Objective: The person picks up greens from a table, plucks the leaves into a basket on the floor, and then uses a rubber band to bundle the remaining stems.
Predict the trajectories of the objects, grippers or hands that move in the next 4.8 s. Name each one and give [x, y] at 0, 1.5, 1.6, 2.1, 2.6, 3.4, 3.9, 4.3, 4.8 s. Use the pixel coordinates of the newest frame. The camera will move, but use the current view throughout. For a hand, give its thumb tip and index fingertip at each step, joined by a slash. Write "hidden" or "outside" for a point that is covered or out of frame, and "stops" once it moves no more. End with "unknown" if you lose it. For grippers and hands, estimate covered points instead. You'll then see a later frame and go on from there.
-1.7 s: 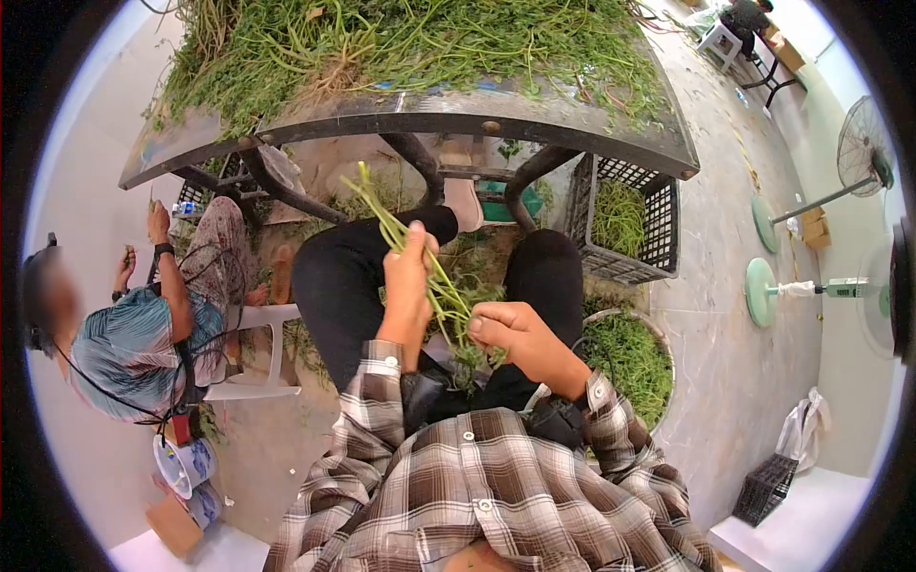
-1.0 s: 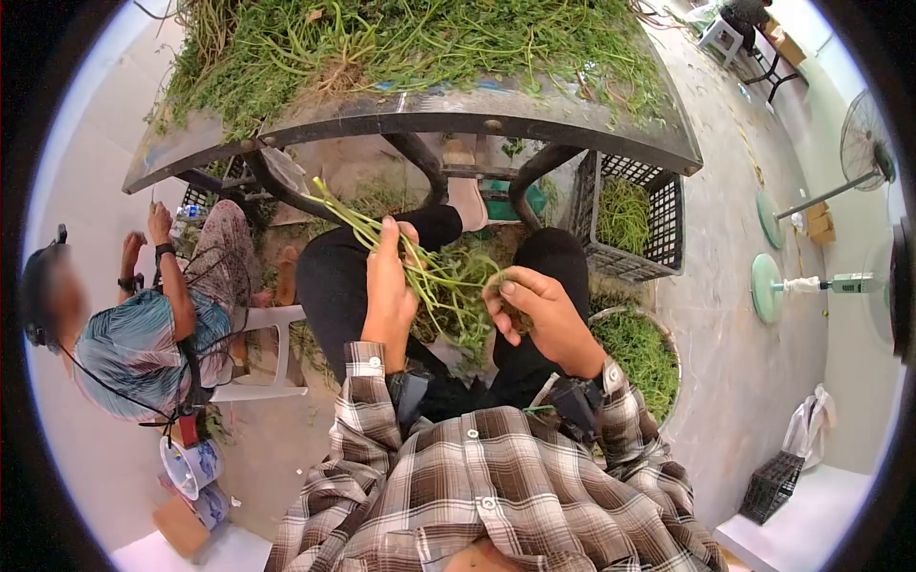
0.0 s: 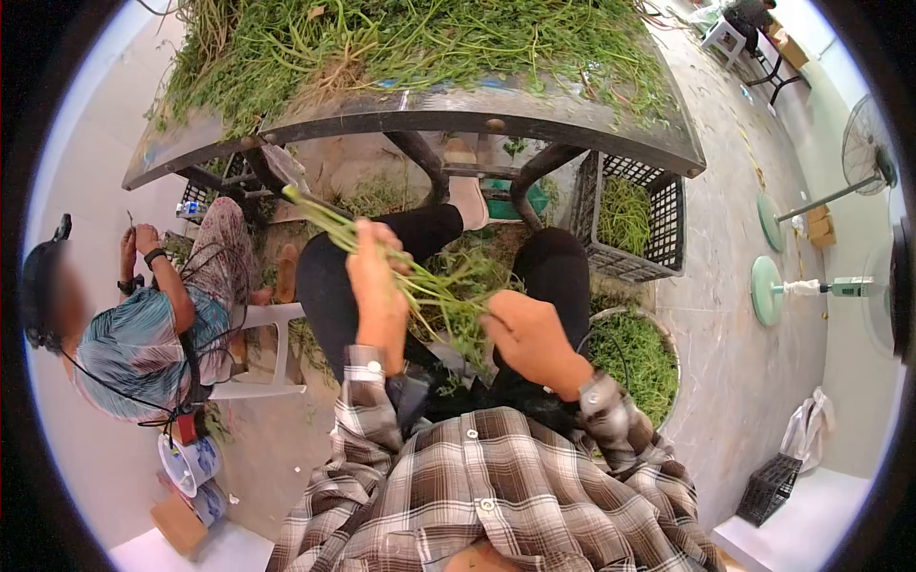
bunch of leafy green stems: [408, 272] [404, 266] [404, 266] [394, 265] [397, 264] [389, 262] [398, 272] [386, 270] [365, 265]
handful of leafy sprigs: hidden hidden hidden hidden hidden [534, 372] [541, 353] [546, 338] [551, 321]
left hand: [361, 218]/[383, 238] [332, 215]/[356, 227] [336, 215]/[358, 227] [314, 214]/[335, 226] [322, 218]/[342, 232] [297, 219]/[317, 229] [327, 213]/[353, 233] [302, 212]/[326, 228] [272, 225]/[291, 232]
right hand: [485, 323]/[496, 316] [493, 289]/[484, 293] [484, 293]/[474, 296] [463, 339]/[471, 336] [458, 313]/[443, 306] [516, 366]/[516, 376] [486, 300]/[478, 283] [482, 317]/[486, 308] [552, 308]/[556, 321]

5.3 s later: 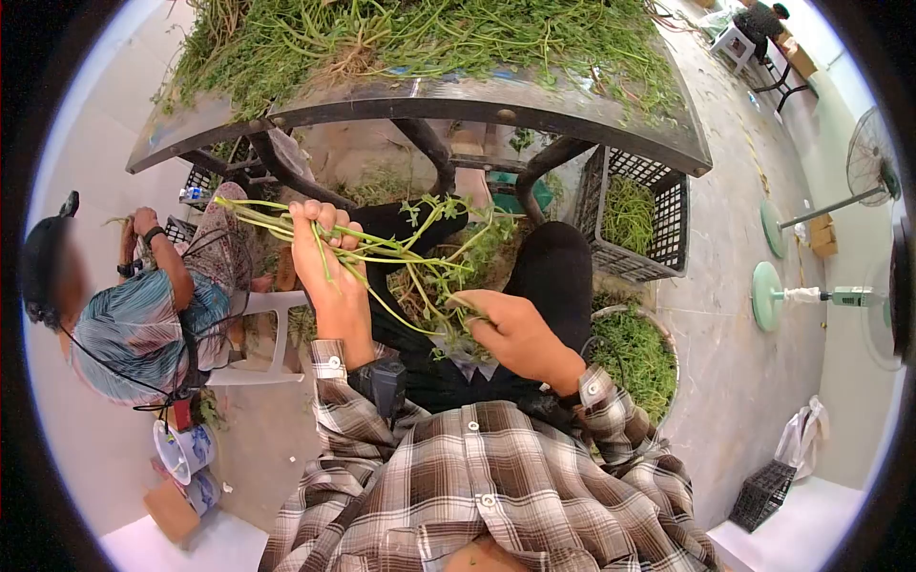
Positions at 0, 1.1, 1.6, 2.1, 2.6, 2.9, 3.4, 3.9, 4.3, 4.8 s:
bunch of leafy green stems: [379, 250] [372, 246] [371, 247] [375, 252] [401, 250] [423, 251] [391, 243] [447, 259] [460, 260] [499, 269]
handful of leafy sprigs: hidden [487, 359] [467, 373] [504, 371] [531, 333] [563, 315] [636, 304] [615, 279] [528, 292] [554, 294]
left hand: [290, 204]/[311, 216] [264, 208]/[282, 216] [267, 208]/[285, 214] [272, 211]/[288, 216] [309, 199]/[326, 210] [340, 190]/[362, 206] [306, 185]/[325, 202] [431, 194]/[440, 220] [473, 218]/[495, 222] [516, 236]/[515, 270]
right hand: [470, 321]/[460, 303] [487, 328]/[470, 328] [453, 354]/[444, 360] [496, 354]/[494, 351] [535, 323]/[546, 326] [567, 298]/[572, 307] [647, 319]/[648, 309] [634, 262]/[621, 254] [517, 271]/[512, 278] [553, 256]/[555, 261]

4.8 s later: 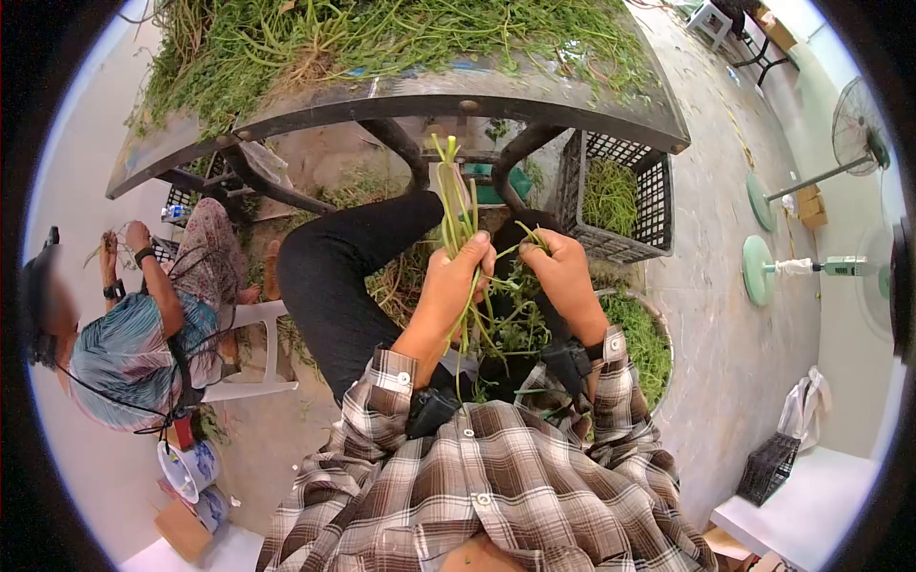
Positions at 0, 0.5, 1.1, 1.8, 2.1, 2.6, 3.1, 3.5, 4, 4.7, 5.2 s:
bunch of leafy green stems: [469, 265] [394, 259] [394, 260] [382, 261] [389, 259] [392, 259] [396, 263] [364, 265] [383, 267] [390, 269] [390, 272]
left hand: [483, 230]/[485, 265] [348, 189]/[356, 222] [352, 189]/[362, 225] [345, 198]/[356, 230] [351, 201]/[363, 226] [355, 204]/[370, 229] [362, 207]/[376, 233] [309, 207]/[325, 227] [334, 206]/[348, 231] [353, 210]/[364, 236] [355, 212]/[368, 238]
right hand: [525, 246]/[529, 251] [658, 320]/[660, 315] [553, 276]/[549, 267] [480, 287]/[479, 263] [490, 285]/[483, 271] [497, 286]/[492, 277] [497, 293]/[486, 283] [525, 288]/[514, 288] [526, 279]/[519, 277] [519, 273]/[513, 283] [513, 276]/[508, 285]

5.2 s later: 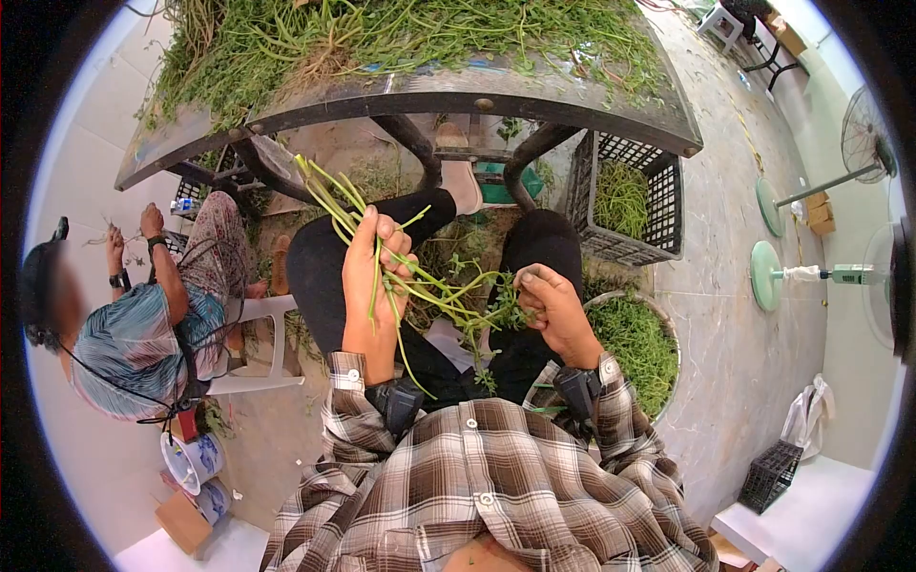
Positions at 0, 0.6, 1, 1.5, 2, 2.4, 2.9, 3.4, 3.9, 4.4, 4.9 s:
bunch of leafy green stems: [404, 267] [408, 270] [409, 272] [404, 270] [386, 268] [393, 261] [350, 259] [380, 254] [372, 262] [373, 260] [386, 257]
left hand: [370, 207]/[382, 234] [377, 212]/[389, 235] [380, 215]/[390, 237] [372, 211]/[386, 232] [343, 207]/[357, 224] [347, 206]/[366, 225] [261, 212]/[279, 224] [300, 198]/[318, 212] [294, 207]/[313, 221] [300, 208]/[317, 222] [323, 204]/[342, 218]
right hand: [526, 275]/[520, 284] [520, 279]/[515, 288] [515, 283]/[510, 292] [509, 284]/[500, 283] [490, 297]/[487, 284] [535, 273]/[539, 277] [664, 286]/[664, 289] [649, 309]/[648, 303] [490, 299]/[484, 258] [513, 291]/[520, 291] [531, 275]/[536, 280]

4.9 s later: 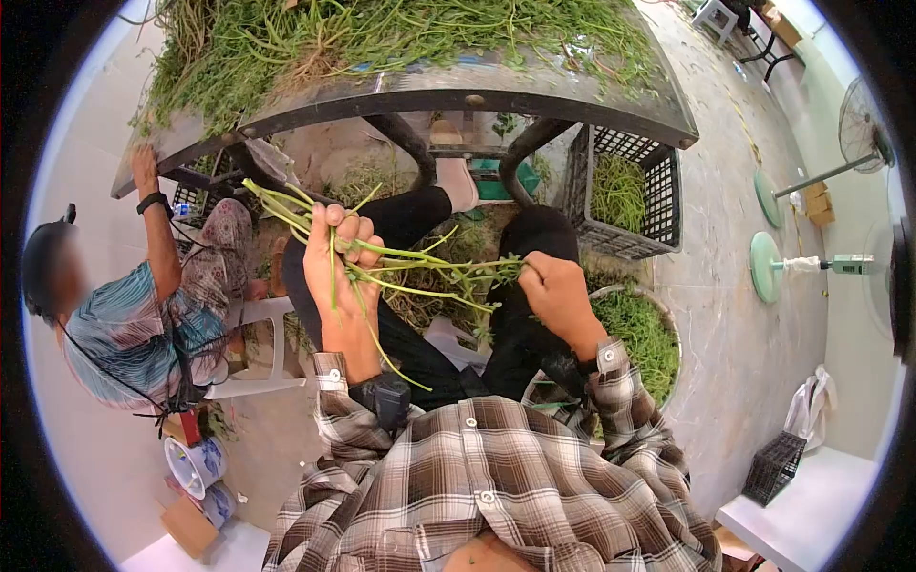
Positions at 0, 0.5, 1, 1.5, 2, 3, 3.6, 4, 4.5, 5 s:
left hand: [314, 206]/[333, 220] [335, 205]/[355, 221] [348, 205]/[364, 224] [284, 214]/[300, 226] [306, 214]/[324, 227] [327, 213]/[343, 232] [346, 218]/[363, 235] [358, 219]/[373, 235] unknown
right hand: [526, 271]/[532, 277] [532, 261]/[542, 270] [544, 254]/[541, 269] [585, 254]/[583, 261] [530, 270]/[522, 274] [466, 315]/[462, 313] stops

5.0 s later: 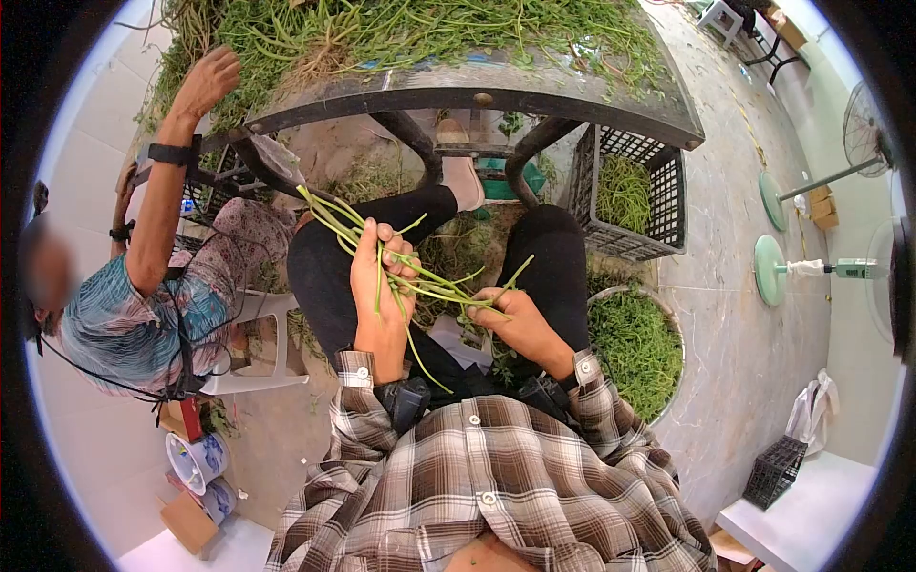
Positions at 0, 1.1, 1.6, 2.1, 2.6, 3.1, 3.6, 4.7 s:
right hand: [471, 312]/[470, 314] [473, 312]/[471, 317] [473, 311]/[471, 315] [473, 311]/[472, 316] [473, 312]/[472, 318] [472, 315]/[471, 321] [472, 315]/[471, 322] [504, 276]/[506, 282]

